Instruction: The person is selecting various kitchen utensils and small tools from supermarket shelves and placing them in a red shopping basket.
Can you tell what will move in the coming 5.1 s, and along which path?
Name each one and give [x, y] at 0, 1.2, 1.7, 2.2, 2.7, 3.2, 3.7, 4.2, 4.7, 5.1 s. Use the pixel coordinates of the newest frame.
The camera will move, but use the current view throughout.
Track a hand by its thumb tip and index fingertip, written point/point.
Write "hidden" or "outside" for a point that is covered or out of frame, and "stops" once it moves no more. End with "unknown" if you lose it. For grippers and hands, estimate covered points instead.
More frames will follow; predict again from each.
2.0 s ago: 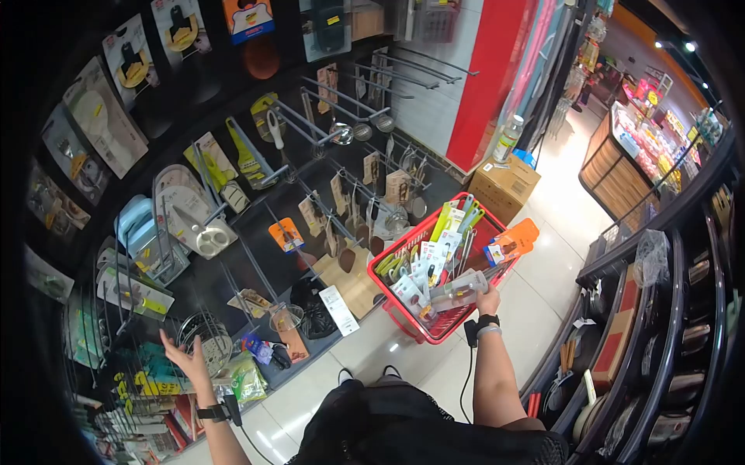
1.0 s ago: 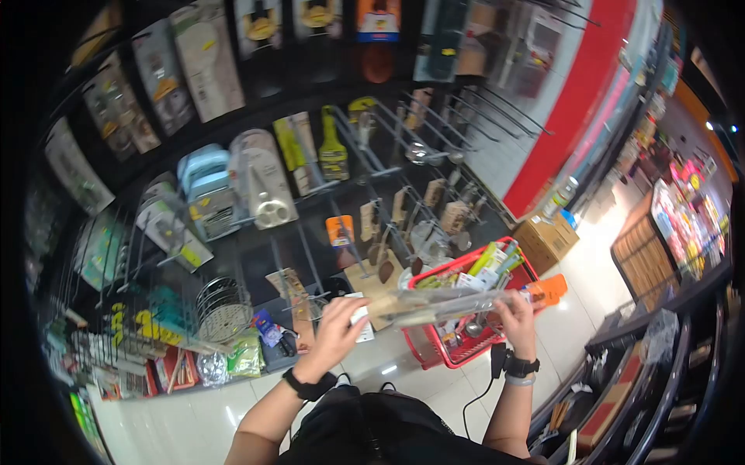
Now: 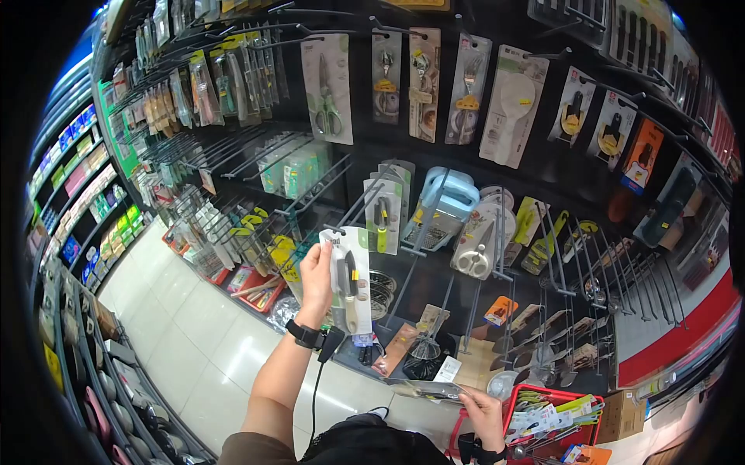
carded peeler and knife pack: [347, 279] [379, 220] [379, 220] [379, 220] [379, 220] [379, 220] [379, 220] hidden hidden hidden
carded peeler and knife pack: [426, 391] [430, 366] [362, 330] [345, 274] [362, 240] [373, 233] stops
carded steel spoon: hidden hidden hidden hidden hidden hidden hidden hidden [573, 420] [595, 394]
carded steel spoon: hidden hidden hidden hidden hidden hidden hidden hidden [551, 430] [582, 408]
left hand: [326, 238]/[335, 245] [398, 282]/[400, 281] [351, 298]/[350, 300] [330, 235]/[334, 237] [353, 206]/[356, 211] [356, 232]/[346, 226] [475, 397]/[483, 390] [489, 424]/[494, 416] [508, 421]/[514, 414] [555, 399]/[557, 386]
right hand: [462, 394]/[461, 384] [460, 364]/[460, 357] [395, 355]/[398, 335] [411, 364]/[411, 349] [449, 367]/[451, 355] [495, 420]/[503, 413] [526, 432]/[535, 428] [507, 429]/[524, 417] [553, 430]/[560, 418] [602, 403]/[600, 393]

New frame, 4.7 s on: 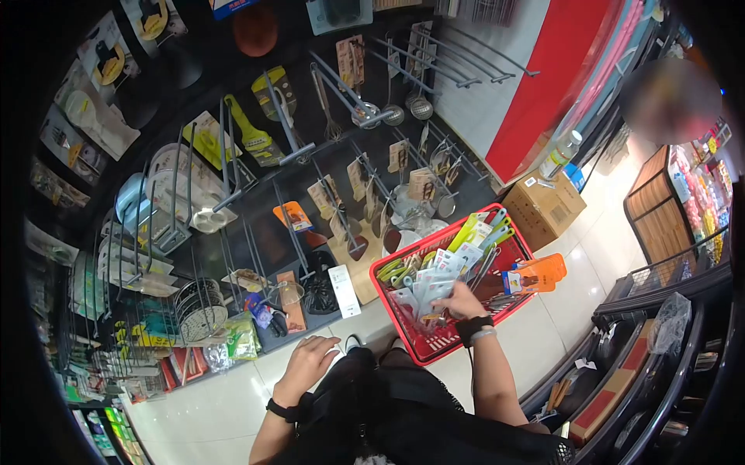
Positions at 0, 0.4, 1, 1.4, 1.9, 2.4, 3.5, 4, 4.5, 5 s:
carded steel spoon: [432, 292] [404, 268] [188, 309] [124, 402] hidden hidden hidden hidden hidden hidden
carded steel spoon: [436, 299] [432, 272] [293, 293] [311, 302] [287, 301] [293, 288] [253, 323] [152, 319] hidden hidden
left hand: [338, 349]/[340, 338] [353, 305]/[350, 284] [226, 344]/[231, 335] [150, 433]/[150, 426] unknown
right hand: [438, 299]/[439, 278] [457, 250]/[449, 235] [315, 264]/[302, 261] [317, 287]/[312, 283] [286, 281]/[281, 276] [283, 280]/[278, 276] [260, 337]/[253, 323] [145, 313]/[138, 282] [128, 367]/[112, 322] [167, 358]/[154, 331]

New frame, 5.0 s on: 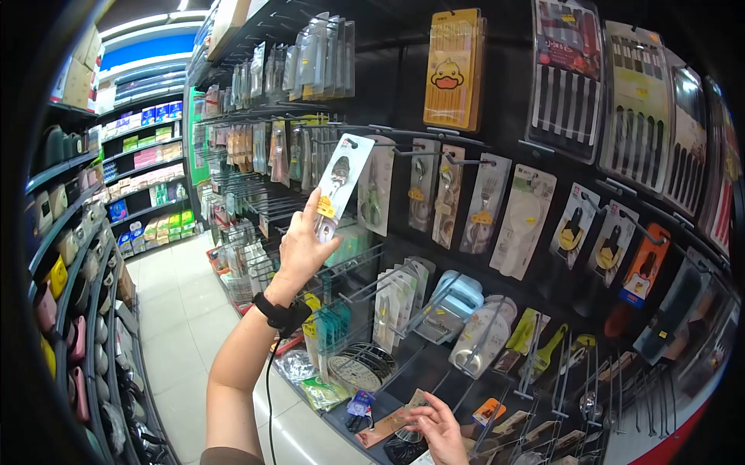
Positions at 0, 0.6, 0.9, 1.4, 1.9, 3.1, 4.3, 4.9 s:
carded steel spoon: [338, 189] [410, 186] [372, 159] hidden hidden hidden hidden hidden
left hand: [338, 236]/[314, 185] [416, 221]/[388, 179] [379, 191]/[373, 167] [338, 193]/[341, 179] [394, 389]/[400, 363] [411, 440]/[421, 421] outside outside
right hand: [421, 420]/[427, 395] [445, 455]/[448, 443] outside outside outside outside outside outside

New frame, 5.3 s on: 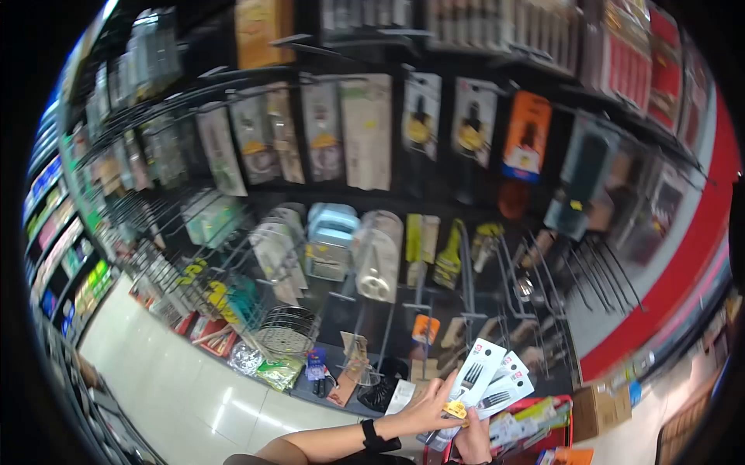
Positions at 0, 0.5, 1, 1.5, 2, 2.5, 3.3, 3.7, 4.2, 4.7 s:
carded steel fork: [464, 391] [345, 376] [219, 161] [232, 150] [304, 132] [305, 126] [305, 126] [305, 126] hidden hidden
carded steel fork: [494, 381] [393, 360] [373, 378] [372, 393] [426, 355] [391, 323] [255, 178] [285, 165] [318, 137] [293, 134]
carded steel fork: [487, 406] [400, 388] [401, 385] [409, 401] [458, 374] [429, 347] [378, 346] [405, 344] [428, 349] [345, 322]
left hand: [462, 418]/[452, 371] [334, 426]/[328, 369] [236, 227]/[205, 164] [239, 224]/[217, 160] [318, 171]/[293, 125] [354, 208]/[360, 209] [230, 117]/[238, 126] [265, 111]/[269, 120] [299, 111]/[295, 116] [330, 282]/[339, 273]
right hand: [469, 405]/[473, 390] [389, 396]/[388, 386] [389, 412]/[388, 394] [391, 423]/[395, 406] [418, 393]/[433, 378] [398, 361]/[411, 323] [351, 357]/[354, 328] [377, 356]/[392, 319] [399, 360]/[406, 331] [323, 354]/[330, 322]

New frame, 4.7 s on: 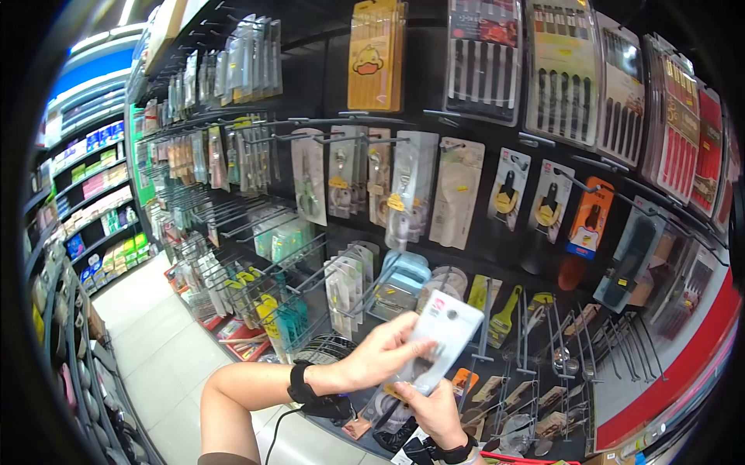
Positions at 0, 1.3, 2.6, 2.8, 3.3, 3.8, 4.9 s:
carded steel fork: [424, 360] [429, 197] hidden hidden hidden hidden [404, 191]
left hand: [424, 325]/[429, 317] [374, 164]/[375, 161] outside/[452, 462] outside/[447, 464] outside outside outside
right hand: [395, 385]/[403, 359] outside/[555, 458] outside outside outside outside outside

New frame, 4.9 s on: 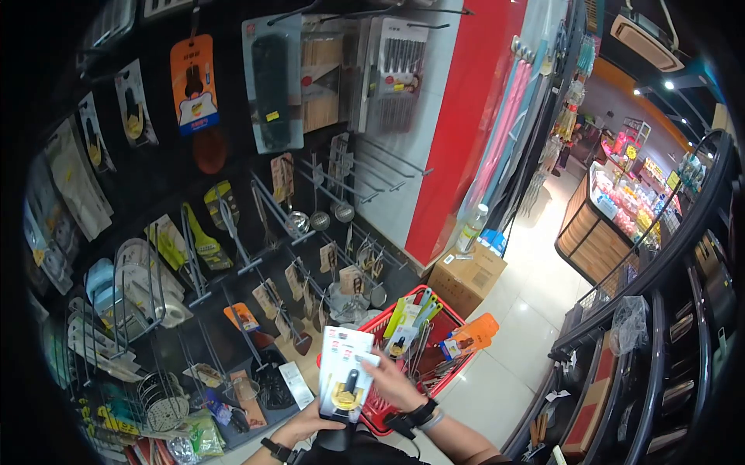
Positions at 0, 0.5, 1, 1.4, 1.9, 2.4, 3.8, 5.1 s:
carded black rice paddle: [341, 384] [320, 362] [241, 410] [194, 439] [174, 433] [171, 398] hidden hidden
carded black rice paddle: [345, 387] [327, 365] [267, 405] [222, 430] [208, 423] [214, 382] [244, 345] [169, 329]
bunch of carded black rice paddles: [347, 392] [334, 372] [273, 418] [225, 442] [221, 445] [235, 410] [255, 389] [258, 398]
left hand: [341, 426]/[337, 389] [332, 415]/[306, 388] [242, 449]/[232, 427] outside/[202, 455] outside/[181, 454] [197, 438]/[183, 432] unknown
right hand: [354, 369]/[350, 354] [318, 398]/[325, 365] [261, 446]/[259, 392] [224, 464]/[225, 427] [216, 461]/[227, 420] [218, 440]/[228, 396] [240, 409]/[252, 351] [243, 421]/[253, 375]

